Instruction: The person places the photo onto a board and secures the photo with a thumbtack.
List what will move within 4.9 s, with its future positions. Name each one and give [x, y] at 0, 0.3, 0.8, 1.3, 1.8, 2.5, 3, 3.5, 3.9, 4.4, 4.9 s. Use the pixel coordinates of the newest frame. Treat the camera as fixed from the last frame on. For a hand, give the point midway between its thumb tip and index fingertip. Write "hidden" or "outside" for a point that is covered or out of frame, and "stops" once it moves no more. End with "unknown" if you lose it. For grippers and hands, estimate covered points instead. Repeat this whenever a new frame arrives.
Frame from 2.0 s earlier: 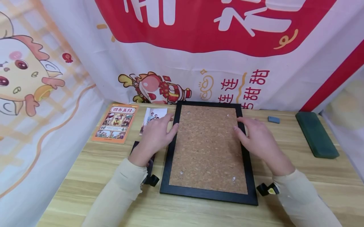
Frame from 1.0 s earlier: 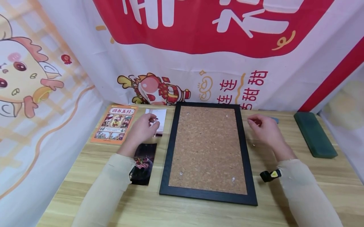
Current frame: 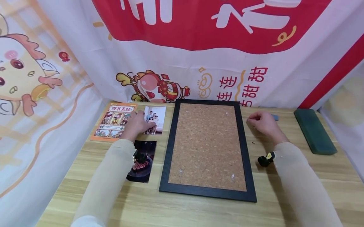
family photo: [154, 120] [154, 120] [153, 118] [156, 112] [177, 116] [196, 117] [203, 118] stops
small thumbtack: [247, 122] [248, 123] [250, 124] [249, 124] [246, 118] [234, 112] [223, 110] [216, 109] [210, 108] [206, 106] [205, 106]
left hand: [146, 118] [146, 117] [144, 114] [147, 109] [167, 111] [184, 113] [192, 114] [194, 115] stops
right hand: [246, 119] [246, 122] [247, 123] [247, 122] [243, 117] [230, 112] [219, 110] [213, 109] [208, 109] [204, 107] [203, 106]

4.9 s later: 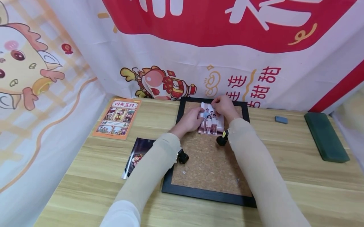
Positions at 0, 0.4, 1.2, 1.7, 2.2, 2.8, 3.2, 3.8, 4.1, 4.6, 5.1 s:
dark steak photo: [137, 157] [137, 157] [137, 157] [137, 157] [137, 157] [137, 157] [137, 157] [137, 157] [145, 162] [145, 160] [145, 155]
left hand: [201, 114] [201, 114] [202, 115] [193, 114] [181, 119] [159, 127] [142, 135] [136, 149] [136, 150] [133, 145] [132, 138]
right hand: [209, 106] [209, 106] [212, 107] [217, 110] [227, 116] [242, 126] [251, 134] [258, 141] [257, 145] stops

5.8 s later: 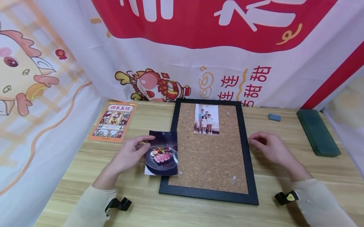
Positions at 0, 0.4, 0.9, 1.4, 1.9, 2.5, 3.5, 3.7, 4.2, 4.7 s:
dark steak photo: [162, 153] [178, 153] [193, 156] [202, 157] [205, 159] stops
small thumbtack: [249, 139] [243, 139] [231, 140] [222, 140] [212, 139] [206, 139] stops
left hand: [150, 141] [165, 142] [181, 144] [190, 147] [195, 148] [195, 148] [195, 148] [195, 148] [187, 140] [182, 132]
right hand: [246, 140] [240, 139] [230, 140] [220, 140] [209, 139] [204, 139] [204, 139] [204, 139] [218, 138] [223, 135]

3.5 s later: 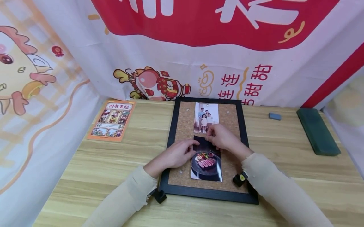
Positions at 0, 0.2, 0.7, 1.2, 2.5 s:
left hand: [195, 147] [195, 148] [187, 139] [181, 131] [195, 150]
right hand: [204, 138] [204, 138] [218, 137] [223, 134] [202, 139]

